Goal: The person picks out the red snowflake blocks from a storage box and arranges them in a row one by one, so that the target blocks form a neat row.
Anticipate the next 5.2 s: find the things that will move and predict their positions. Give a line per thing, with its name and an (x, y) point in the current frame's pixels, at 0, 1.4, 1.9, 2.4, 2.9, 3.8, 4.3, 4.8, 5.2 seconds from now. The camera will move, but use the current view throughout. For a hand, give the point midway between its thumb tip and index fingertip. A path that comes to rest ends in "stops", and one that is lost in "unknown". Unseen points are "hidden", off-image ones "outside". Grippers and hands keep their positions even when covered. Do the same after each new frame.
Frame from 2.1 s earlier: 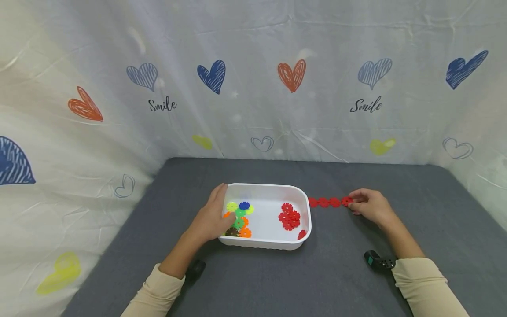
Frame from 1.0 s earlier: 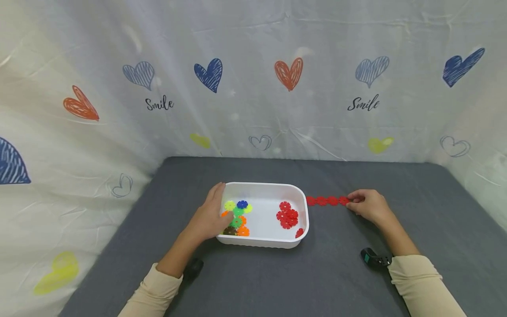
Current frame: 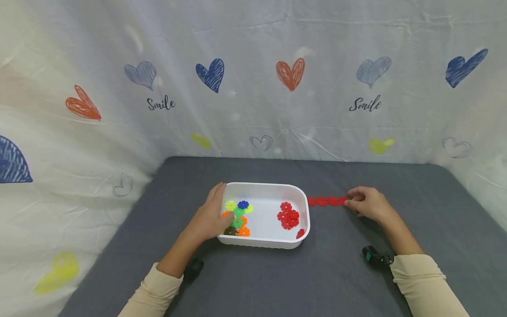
red snowflake block: hidden hidden hidden (278, 202) (278, 203) (281, 197) (301, 186) (319, 180) (337, 178)
right hand: (345, 200) (292, 232) (285, 224) (277, 217) (275, 205) (285, 203) (304, 191) (323, 183) (339, 180)

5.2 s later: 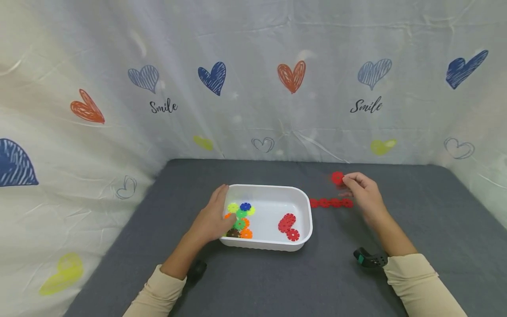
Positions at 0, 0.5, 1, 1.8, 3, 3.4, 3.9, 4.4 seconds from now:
red snowflake block: (338, 179) (356, 184) (357, 191) (358, 202) hidden hidden (359, 202) (359, 202)
right hand: (340, 181) (359, 186) unknown

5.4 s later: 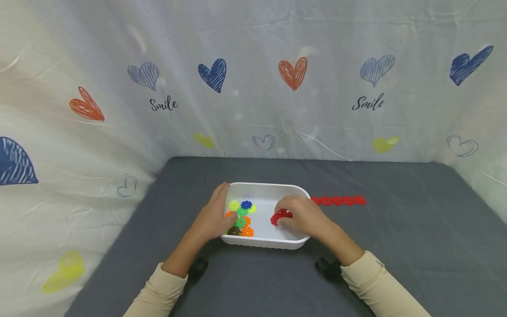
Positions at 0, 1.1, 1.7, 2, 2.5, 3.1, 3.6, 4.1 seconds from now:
red snowflake block: (284, 213) (297, 195) (345, 179) (366, 189) (371, 197) stops
right hand: (276, 219) (291, 200) (338, 182) (359, 192) (370, 197) (368, 198) (366, 199) (360, 190)

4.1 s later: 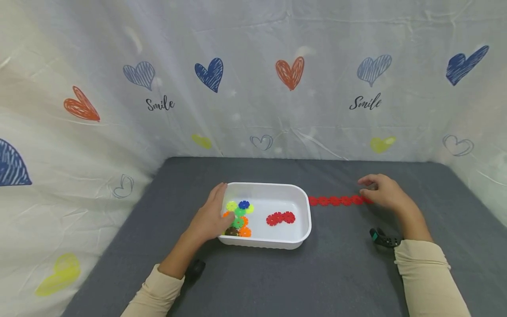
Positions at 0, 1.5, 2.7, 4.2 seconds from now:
red snowflake block: hidden (277, 220) (271, 213) (323, 194)
right hand: (357, 190) (272, 225) (272, 212) (324, 191)

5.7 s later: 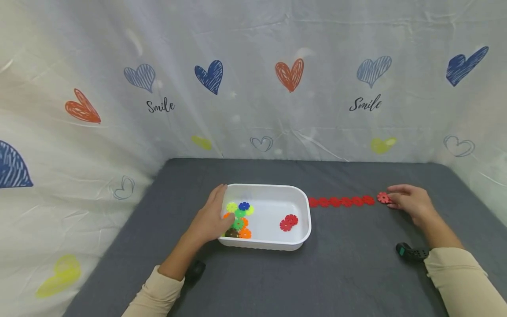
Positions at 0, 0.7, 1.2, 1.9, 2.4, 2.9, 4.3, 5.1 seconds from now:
red snowflake block: (285, 225) (285, 225) (285, 225) (285, 225) (285, 224) (283, 218) (280, 219) (280, 211)
right hand: (388, 193) (382, 196) (370, 187) (285, 206) (283, 227) (283, 219) (279, 217) (280, 209)

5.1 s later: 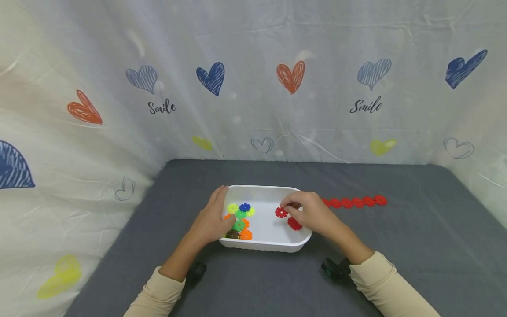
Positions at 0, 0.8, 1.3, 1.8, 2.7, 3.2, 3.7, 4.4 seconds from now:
red snowflake block: (281, 212) (311, 201) (345, 192) (376, 193) (393, 197) stops
right hand: (281, 210) (312, 197) (347, 189) (377, 190) (396, 194) (395, 197) unknown

